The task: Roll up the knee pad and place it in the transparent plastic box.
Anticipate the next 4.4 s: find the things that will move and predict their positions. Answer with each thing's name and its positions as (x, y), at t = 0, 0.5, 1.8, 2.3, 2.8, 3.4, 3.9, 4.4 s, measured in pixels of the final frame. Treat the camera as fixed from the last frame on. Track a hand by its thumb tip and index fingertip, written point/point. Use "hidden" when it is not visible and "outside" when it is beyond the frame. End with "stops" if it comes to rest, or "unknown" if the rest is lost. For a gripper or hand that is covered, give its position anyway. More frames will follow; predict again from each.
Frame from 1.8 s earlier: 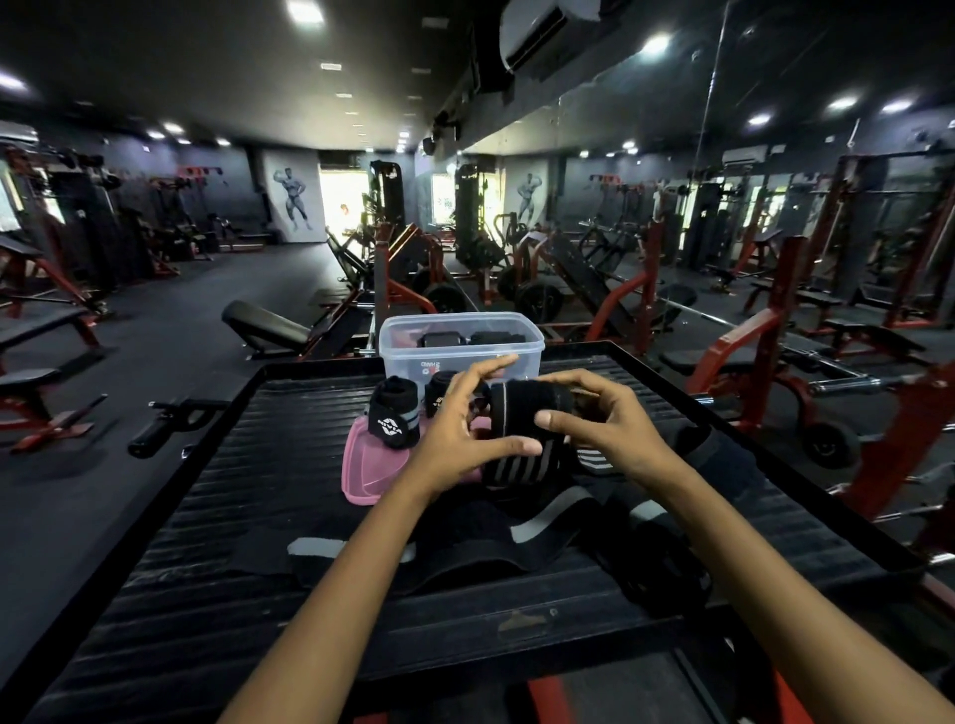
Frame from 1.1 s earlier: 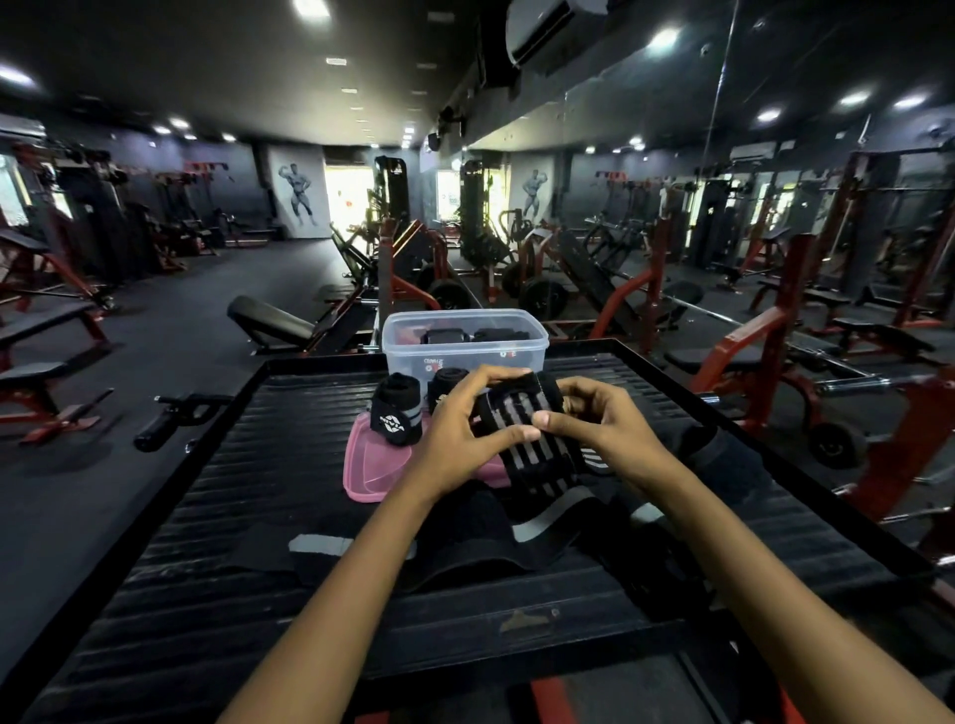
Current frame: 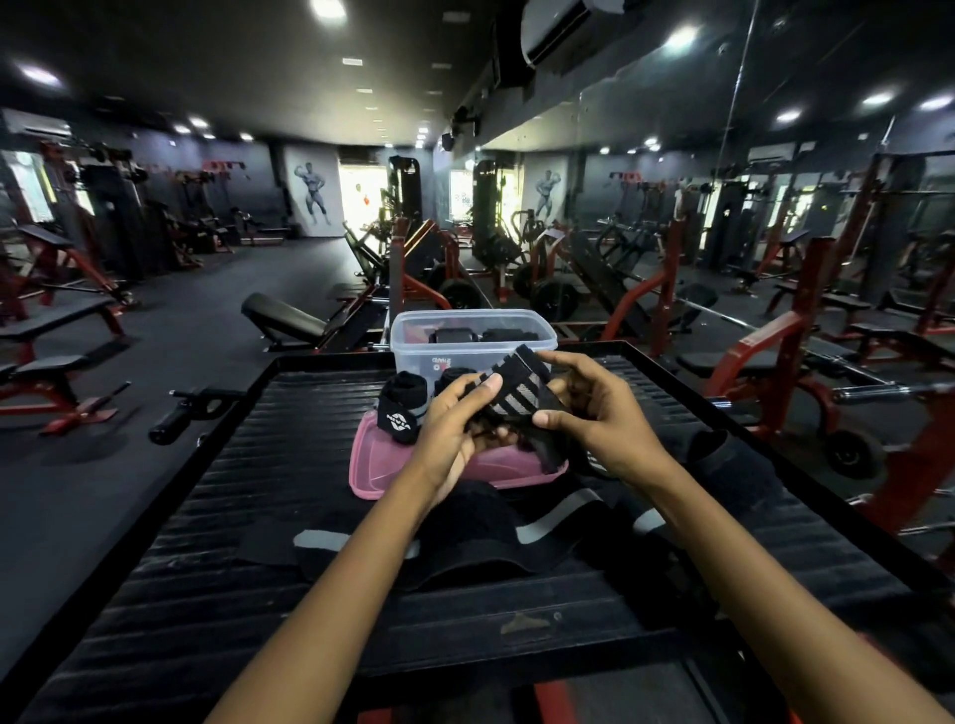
black wrap with multiple grey stripes: (518, 396) (501, 400) (400, 455) (402, 451) (396, 446) stops
black wrap with multiple grey stripes: (597, 463) (597, 463) (597, 463) (582, 437) (545, 404) (571, 430) (544, 411) (518, 412)
left hand: (497, 382)/(508, 384) (484, 377)/(518, 405) (399, 478)/(398, 442) (407, 457)/(403, 424) (536, 407)/(524, 342) (535, 403)/(531, 381) (518, 398)/(520, 356) (487, 406)/(488, 391)
right hand: (531, 420)/(533, 357) (523, 407)/(523, 365) (457, 441)/(462, 442) (517, 428)/(523, 408) (521, 397)/(527, 367) (532, 417)/(540, 401) (625, 458)/(609, 437) (621, 427)/(621, 416)

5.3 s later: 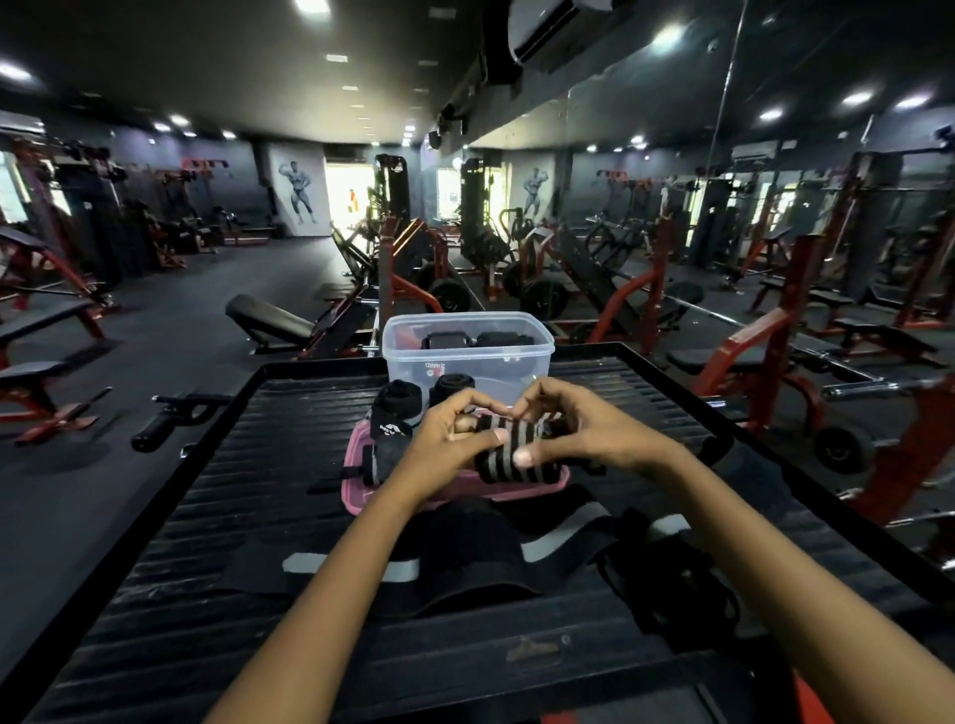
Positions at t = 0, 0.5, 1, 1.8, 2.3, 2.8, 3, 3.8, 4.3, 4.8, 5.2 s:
black wrap with multiple grey stripes: (515, 451) (530, 440) (533, 445) (543, 454) (546, 459) (549, 448) (564, 450) (549, 443) (548, 438) (547, 427) (542, 420)
left hand: (504, 438)/(506, 418) (518, 444)/(517, 424) (529, 425)/(536, 448) (522, 432)/(528, 421) (537, 441)/(540, 421) (531, 444)/(534, 424) (535, 427)/(539, 412) (535, 424)/(544, 406) (555, 447)/(550, 408) (549, 447)/(537, 400) (548, 439)/(528, 373)
right hand: (515, 461)/(514, 424) (526, 441)/(532, 427) (520, 463)/(528, 420) (537, 484)/(543, 432) (539, 483)/(549, 427) (551, 437)/(553, 432) (549, 480)/(549, 421) (540, 451)/(542, 402) (547, 436)/(550, 407) (550, 426)/(550, 401) (550, 436)/(553, 394)

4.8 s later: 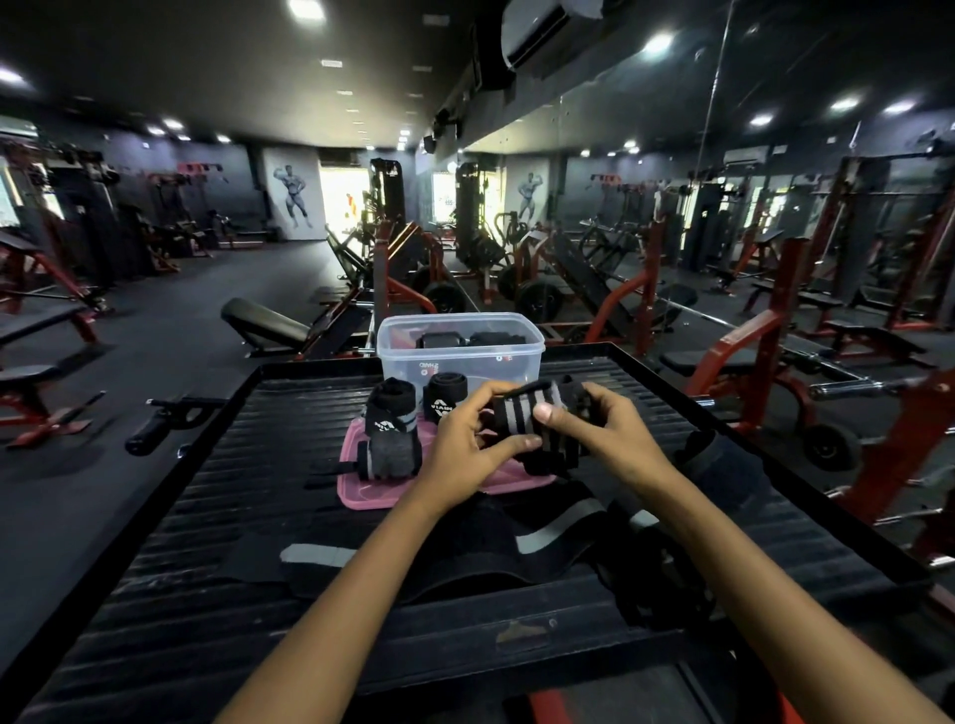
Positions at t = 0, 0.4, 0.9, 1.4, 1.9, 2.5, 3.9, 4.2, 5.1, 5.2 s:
black wrap with multiple grey stripes: (389, 457) (389, 457) (389, 457) (389, 457) (389, 457) (391, 448) (402, 343) (438, 274) hidden hidden
black wrap with multiple grey stripes: (534, 419) (530, 413) (515, 407) (512, 408) (508, 410) (468, 444) (485, 378) (503, 304) hidden hidden
left hand: (538, 439)/(526, 395) (537, 431)/(517, 369) (513, 402)/(503, 381) (489, 383)/(531, 403) (437, 418)/(428, 419) (404, 474)/(389, 435) (432, 355)/(424, 338) (456, 294)/(449, 273) (486, 375)/(490, 360) (489, 376)/(491, 362)
right hand: (537, 419)/(539, 396) (539, 429)/(541, 389) (533, 440)/(535, 387) (515, 421)/(535, 380) (502, 392)/(505, 384) (457, 429)/(462, 435) (476, 361)/(483, 337) (493, 301)/(508, 269) (512, 340)/(508, 345) (514, 339)/(509, 344)

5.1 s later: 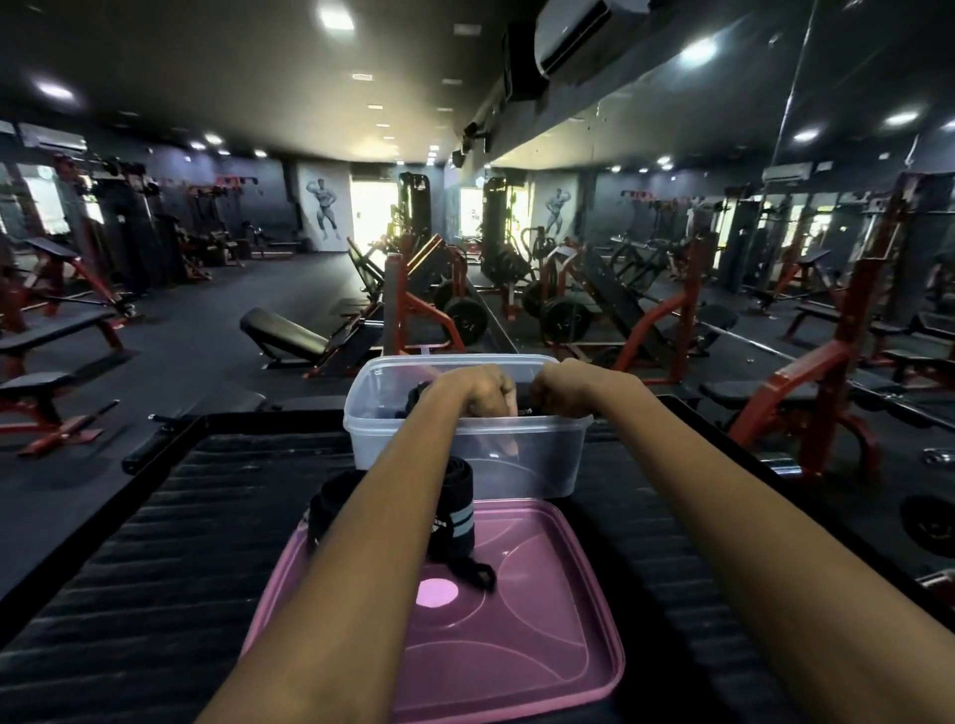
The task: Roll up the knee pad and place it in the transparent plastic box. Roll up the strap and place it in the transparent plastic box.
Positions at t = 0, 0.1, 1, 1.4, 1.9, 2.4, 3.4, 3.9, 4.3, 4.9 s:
rolled black wrap with white logo: (337, 511) (337, 511) (328, 534) (348, 537) (335, 323) (402, 389) (398, 470) stops
rolled black wrap with white logo: (452, 511) (452, 511) (424, 511) (434, 514) (452, 336) (453, 389) (467, 460) stops
left hand: (504, 453)/(510, 431) (507, 454)/(511, 434) (363, 563)/(350, 477) (383, 568)/(362, 501) (374, 342)/(337, 282) (411, 416)/(394, 372) (412, 416)/(402, 419) (409, 392)/(389, 418) (383, 481)/(392, 456) outside
right hand: (542, 401)/(536, 405) (546, 401)/(538, 406) (418, 534)/(460, 476) (409, 536)/(445, 486) (432, 346)/(483, 303) (445, 410)/(466, 376) (442, 414)/(436, 433) (428, 375)/(440, 400) (428, 469)/(433, 463) (426, 703)/(437, 723)

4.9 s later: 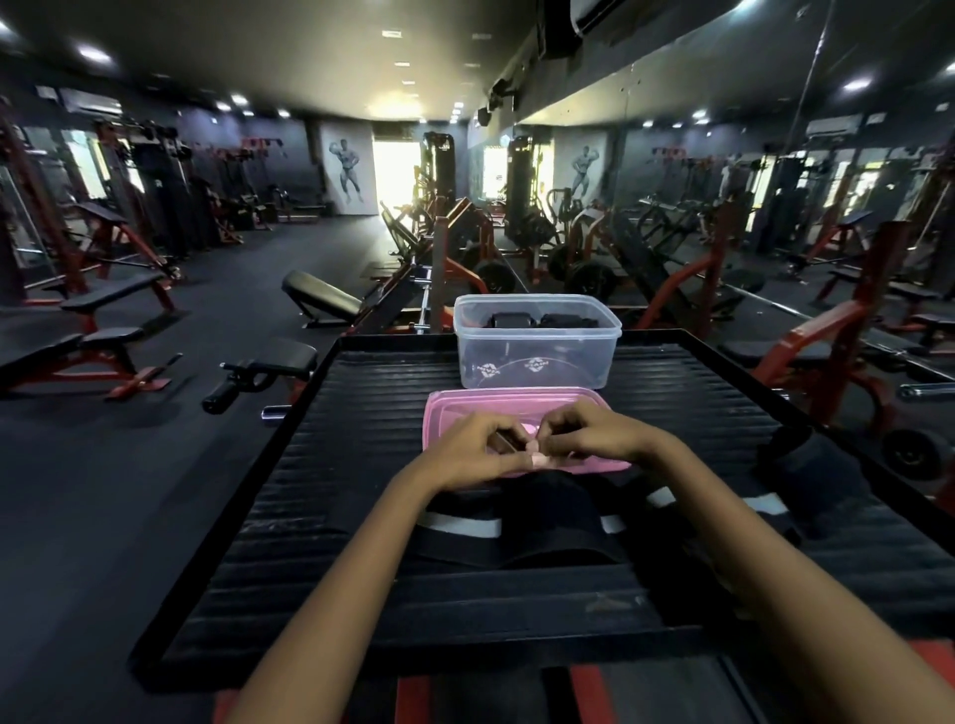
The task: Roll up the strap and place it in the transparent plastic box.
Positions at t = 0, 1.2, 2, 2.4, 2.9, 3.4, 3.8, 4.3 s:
black strap with single grey stripe: (549, 522) (542, 415) (503, 426) (500, 436) (488, 427) (473, 431) (474, 433) (476, 441)
left hand: (541, 462)/(536, 452) (454, 436)/(452, 419) (429, 375)/(441, 369) (448, 395)/(454, 370) (494, 453)/(484, 414) (483, 454)/(477, 403) (483, 439)/(473, 393) (491, 462)/(483, 417)
right hand: (533, 450)/(540, 458) (594, 365)/(645, 368) (558, 493)/(549, 486) (575, 507)/(529, 463) (485, 431)/(497, 412) (480, 429)/(477, 422) (482, 427)/(487, 421) (480, 436)/(480, 425)

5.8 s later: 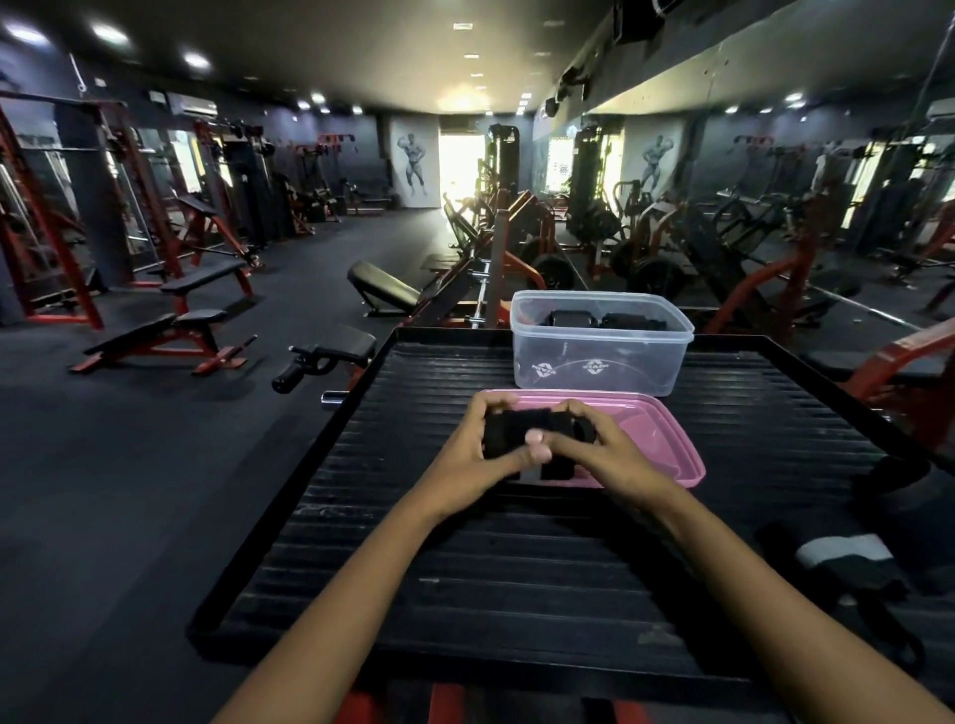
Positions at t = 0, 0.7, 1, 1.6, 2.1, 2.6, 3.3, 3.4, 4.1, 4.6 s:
black strap with single grey stripe: (534, 445) (537, 444) (536, 443) (539, 450) (536, 439) (525, 421) (520, 416) (520, 416) (513, 421) (513, 421)
black strap with single grey stripe: (855, 552) (855, 552) (855, 552) (855, 552) (855, 552) (855, 552) (855, 552) (855, 552) (879, 556) (842, 523)
left hand: (541, 448)/(526, 416) (539, 460)/(527, 407) (529, 422)/(531, 403) (559, 464)/(533, 383) (536, 430)/(529, 408) (540, 449)/(514, 403) (548, 437)/(508, 398) (543, 431)/(508, 396) (735, 487)/(731, 459) (797, 534)/(766, 475)
right hand: (528, 437)/(536, 432) (535, 437)/(532, 417) (541, 451)/(538, 407) (543, 402)/(543, 434) (540, 412)/(535, 405) (545, 452)/(532, 393) (556, 450)/(555, 425) (559, 451)/(556, 426) (834, 510)/(846, 463) (851, 487)/(866, 457)

